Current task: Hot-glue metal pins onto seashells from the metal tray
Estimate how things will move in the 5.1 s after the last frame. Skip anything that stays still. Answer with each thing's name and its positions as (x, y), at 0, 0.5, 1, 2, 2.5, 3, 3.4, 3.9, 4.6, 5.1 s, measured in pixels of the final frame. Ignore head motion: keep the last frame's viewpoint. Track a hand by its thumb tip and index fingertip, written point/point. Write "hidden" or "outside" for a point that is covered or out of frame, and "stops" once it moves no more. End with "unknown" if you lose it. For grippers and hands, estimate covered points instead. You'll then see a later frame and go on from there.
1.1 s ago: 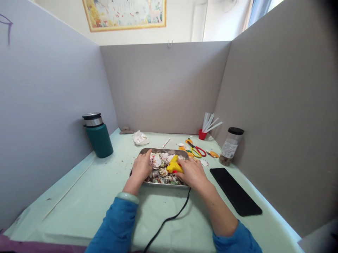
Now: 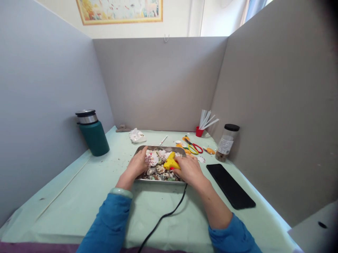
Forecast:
left hand: (150, 154)/(149, 149) (150, 159)/(148, 146) (151, 152)/(145, 140) (144, 151)/(149, 145) (138, 148)/(142, 146) (153, 161)/(154, 158) (155, 162)/(156, 159) (152, 156)/(150, 150) (155, 157)/(152, 148) (152, 154)/(148, 148)
right hand: (175, 168)/(177, 162) (177, 165)/(179, 160) (170, 156)/(172, 155) (165, 152)/(166, 153) (160, 149)/(162, 146) (170, 151)/(172, 151) (169, 153)/(171, 151) (174, 166)/(180, 161) (156, 163)/(159, 163) (160, 162)/(162, 165)

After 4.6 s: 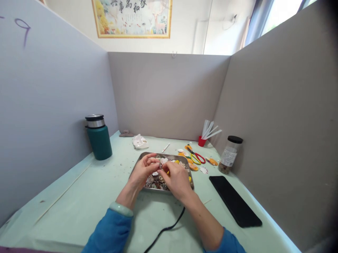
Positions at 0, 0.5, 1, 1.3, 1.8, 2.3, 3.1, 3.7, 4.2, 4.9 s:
yellow hot glue gun: (176, 164) (176, 164) (176, 164) (176, 164) (176, 164) (172, 172) (183, 157) (199, 155) (204, 157) (190, 157)
left hand: (160, 164)/(157, 155) (156, 161)/(152, 155) (161, 166)/(158, 156) (159, 164)/(155, 156) (153, 160)/(148, 155) (155, 161)/(149, 154) (155, 167)/(156, 157) (165, 179)/(171, 165) (161, 172)/(163, 166) (167, 167)/(163, 159)
right hand: (160, 171)/(163, 171) (163, 170)/(165, 173) (165, 168)/(164, 168) (165, 169)/(165, 169) (154, 176)/(154, 170) (177, 175)/(180, 170) (180, 162)/(177, 163) (183, 159)/(181, 158) (183, 158)/(180, 158) (170, 167)/(172, 164)

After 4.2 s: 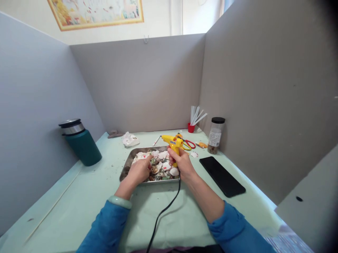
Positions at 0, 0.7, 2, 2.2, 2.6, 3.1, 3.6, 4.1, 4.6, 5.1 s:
yellow hot glue gun: (174, 143) (161, 147) (160, 145) (157, 144) (154, 141) (154, 136) (154, 146) (147, 159) (142, 163) (139, 166)
small metal pin: hidden (154, 160) (152, 158) (151, 157) (150, 156) (147, 157) (145, 157) (143, 153) stops
left hand: (153, 165)/(153, 159) (155, 159)/(150, 152) (151, 159)/(148, 151) (150, 158)/(146, 151) (147, 157)/(143, 151) (145, 156)/(140, 151) (144, 155)/(138, 151) stops
right hand: (169, 148)/(167, 148) (159, 159)/(161, 156) (169, 147)/(164, 150) (174, 144)/(164, 151) (170, 145)/(164, 148) (171, 142)/(165, 144) (166, 150)/(163, 153) (159, 166)/(161, 164) (158, 166)/(163, 167) (158, 168)/(158, 165)

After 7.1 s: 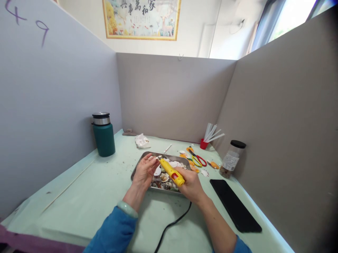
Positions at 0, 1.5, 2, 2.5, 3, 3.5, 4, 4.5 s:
yellow hot glue gun: (172, 172) (185, 160) (189, 150) (186, 152) (184, 152) (182, 153) (182, 155) (181, 156)
right hand: (176, 178)/(171, 176) (179, 167)/(176, 166) (189, 155)/(184, 155) (184, 160)/(181, 155) (185, 158)/(179, 156) (180, 164)/(177, 156) (178, 161)/(175, 162) (176, 162)/(174, 164)

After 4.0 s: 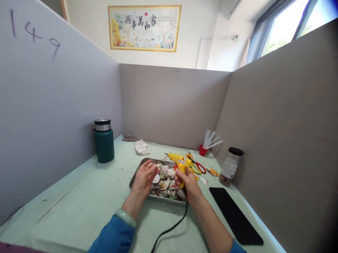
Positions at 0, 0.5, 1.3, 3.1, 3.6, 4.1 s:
yellow hot glue gun: (181, 162) (180, 164) (175, 171) (169, 177) stops
left hand: (156, 167)/(151, 161) (155, 166)/(150, 161) (148, 161)/(150, 159) (146, 161)/(147, 158) stops
right hand: (177, 169)/(174, 169) (175, 170)/(174, 172) (171, 179)/(172, 178) (174, 186)/(168, 177) stops

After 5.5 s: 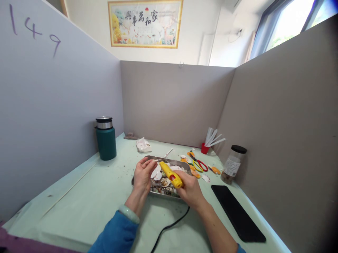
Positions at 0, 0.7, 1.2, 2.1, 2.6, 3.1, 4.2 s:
yellow hot glue gun: (171, 175) (171, 175) (170, 176) (168, 178) (169, 177) (179, 169) (194, 172)
right hand: (179, 185)/(171, 174) (177, 184)/(170, 174) (180, 186)/(170, 175) (181, 187)/(170, 175) (182, 187)/(170, 174) (179, 176)/(177, 171) (193, 179)/(195, 181)

